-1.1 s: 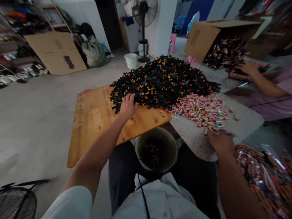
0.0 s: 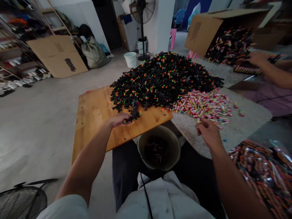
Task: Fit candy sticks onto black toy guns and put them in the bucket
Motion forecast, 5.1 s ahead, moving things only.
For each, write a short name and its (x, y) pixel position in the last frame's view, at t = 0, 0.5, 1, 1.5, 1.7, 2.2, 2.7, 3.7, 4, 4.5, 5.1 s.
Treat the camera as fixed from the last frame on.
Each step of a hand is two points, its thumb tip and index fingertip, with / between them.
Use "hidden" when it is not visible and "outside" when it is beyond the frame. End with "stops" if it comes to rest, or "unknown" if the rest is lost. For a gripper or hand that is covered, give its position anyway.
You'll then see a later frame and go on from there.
black toy gun: (128, 120) (143, 125) (153, 128) (153, 131) (153, 132) (152, 138) hidden hidden hidden hidden hidden
pink candy stick: (199, 122) (164, 127) (165, 127) (167, 129) (166, 131) (163, 135) hidden hidden hidden hidden hidden
black toy gun: hidden hidden hidden hidden hidden hidden (133, 115) (139, 116) (151, 118) (151, 120) (150, 121)
left hand: (131, 119)/(132, 118) (142, 129)/(147, 120) (157, 130)/(158, 124) (158, 131)/(160, 127) (157, 133)/(160, 129) (156, 139)/(160, 137) (132, 115)/(133, 113) (143, 113)/(142, 115) (155, 116)/(153, 118) (155, 117)/(154, 119) (156, 118)/(151, 121)
right hand: (196, 123)/(197, 120) (164, 126)/(165, 127) (166, 127)/(165, 126) (168, 129)/(167, 127) (168, 131)/(166, 130) (165, 136)/(162, 134) (199, 128)/(201, 125) unknown

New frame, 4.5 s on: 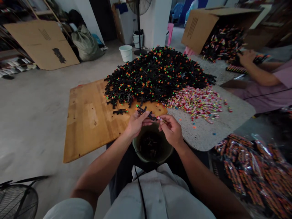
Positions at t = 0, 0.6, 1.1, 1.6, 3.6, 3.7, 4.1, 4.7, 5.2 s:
black toy gun: (146, 114) (145, 116) (146, 120) (146, 126) hidden hidden hidden hidden hidden
pink candy stick: (161, 120) (160, 123) (156, 129) (160, 132) hidden hidden hidden hidden hidden
black toy gun: (120, 112) (120, 112) (120, 112) (120, 112) (123, 115) (123, 117) (133, 115) (137, 118) (136, 116)
pink candy stick: hidden hidden hidden hidden hidden hidden (156, 126) (146, 127) (145, 129)
left hand: (150, 111)/(149, 113) (151, 113)/(146, 115) (150, 116)/(147, 119) (148, 126)/(144, 125) (121, 105)/(120, 110) (123, 105)/(123, 110) (129, 104)/(131, 106) (135, 104)/(136, 106) (131, 106)/(133, 107)
right hand: (160, 121)/(159, 118) (158, 125)/(156, 121) (156, 131)/(153, 126) (161, 132)/(159, 131) (175, 112)/(176, 110) unknown

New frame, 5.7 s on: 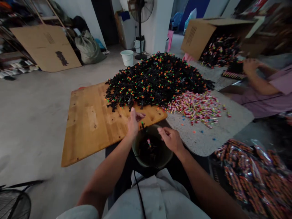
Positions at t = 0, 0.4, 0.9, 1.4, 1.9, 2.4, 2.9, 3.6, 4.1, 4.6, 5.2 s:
black toy gun: hidden hidden (129, 104) (131, 110) (139, 113) (140, 114) (141, 114) (142, 115) (154, 138) hidden hidden
pink candy stick: hidden hidden (177, 114) (155, 121) (149, 121) (152, 122) (151, 123) (150, 126) (151, 147) hidden hidden
black toy gun: hidden hidden hidden hidden (130, 111) (130, 111) (130, 111) (130, 111) (130, 111) (132, 110) (141, 117)
pink candy stick: hidden hidden hidden hidden hidden hidden hidden hidden hidden (175, 114) (149, 126)
right hand: (160, 128)/(161, 134) (177, 112)/(178, 111) (176, 114)/(177, 113) (153, 123)/(155, 123) (148, 123)/(149, 122) (152, 126)/(152, 123) (151, 126)/(152, 124) (150, 129)/(150, 127) (170, 120)/(170, 123) (175, 114)/(177, 114) (148, 128)/(149, 128)

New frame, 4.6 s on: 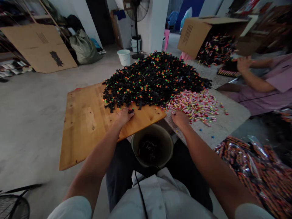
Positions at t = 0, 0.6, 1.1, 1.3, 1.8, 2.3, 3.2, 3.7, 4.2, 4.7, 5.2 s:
black toy gun: (130, 111) (140, 118) (138, 118) (138, 118) (138, 119) (144, 129) hidden hidden hidden hidden hidden
pink candy stick: (174, 114) (148, 127) (148, 127) (148, 128) (147, 129) (153, 142) hidden hidden hidden hidden hidden
black toy gun: hidden hidden hidden hidden hidden hidden (122, 111) (132, 113) (144, 125) (148, 128) (146, 130)
pink candy stick: hidden hidden hidden hidden hidden hidden (170, 110) (158, 121) (158, 121) (155, 124) (154, 127)
left hand: (133, 114)/(131, 112) (142, 110)/(139, 114) (138, 109)/(137, 115) (138, 110)/(137, 115) (137, 111)/(137, 116) (135, 114)/(138, 121) (123, 113)/(123, 113) (139, 116)/(137, 117) (148, 131)/(148, 124) (155, 130)/(153, 129) (154, 132)/(153, 134)
right hand: (173, 114)/(175, 114) (146, 129)/(148, 129) (148, 129)/(149, 129) (148, 128)/(149, 129) (147, 130)/(148, 133) (156, 141)/(156, 143) (169, 111)/(170, 111) (154, 121)/(156, 121) (156, 120)/(157, 121) (155, 123)/(154, 123) (153, 127)/(153, 126)

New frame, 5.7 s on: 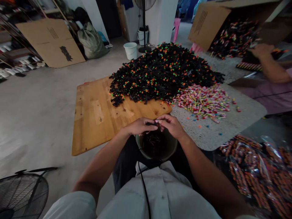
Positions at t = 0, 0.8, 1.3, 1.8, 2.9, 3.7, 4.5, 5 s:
black toy gun: (151, 125) (152, 131) (152, 134) (149, 137) (151, 134) hidden hidden hidden
pink candy stick: (158, 121) (159, 128) (158, 130) (157, 134) (158, 133) hidden hidden hidden
black toy gun: hidden hidden hidden hidden hidden hidden (133, 109) (150, 118)
pink candy stick: hidden hidden hidden hidden hidden hidden (178, 111) (160, 117)
left hand: (159, 128)/(158, 130) (159, 135)/(154, 136) (158, 136)/(156, 139) (158, 139)/(155, 141) (156, 136)/(155, 136) (150, 118)/(149, 118) (131, 111)/(130, 107) (153, 121)/(154, 115)
right hand: (158, 121)/(157, 121) (159, 129)/(157, 129) (159, 132)/(156, 131) (158, 134)/(155, 133) (158, 132)/(157, 134) (183, 106)/(184, 104) (176, 112)/(175, 112) (158, 118)/(156, 118)

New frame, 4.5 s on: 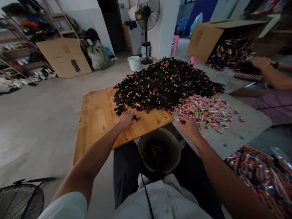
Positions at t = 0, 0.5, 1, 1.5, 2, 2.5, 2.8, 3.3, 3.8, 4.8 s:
black toy gun: (136, 118) (153, 128) (155, 129) (156, 131) hidden hidden hidden hidden hidden hidden
pink candy stick: (180, 120) (163, 127) (165, 127) (165, 132) hidden hidden hidden hidden hidden hidden
black toy gun: hidden hidden hidden hidden hidden (141, 116) (139, 119) (145, 121) (149, 123) (149, 125)
pink candy stick: hidden hidden hidden hidden hidden (182, 119) (169, 126) (156, 133) (158, 133) (160, 134)
left hand: (134, 120)/(133, 116) (156, 130)/(157, 124) (159, 132)/(160, 126) (160, 134)/(162, 127) (145, 113)/(145, 107) (142, 119)/(141, 116) (140, 122)/(138, 120) (146, 112)/(144, 116) (146, 113)/(146, 116) (145, 116)/(146, 120)
right hand: (178, 121)/(178, 121) (161, 128)/(159, 128) (165, 128)/(161, 125) (163, 134)/(160, 131) (182, 116)/(181, 112) (182, 119)/(182, 118) (168, 127)/(168, 126) (155, 135)/(154, 134) (157, 134)/(155, 134) (160, 135)/(158, 134)

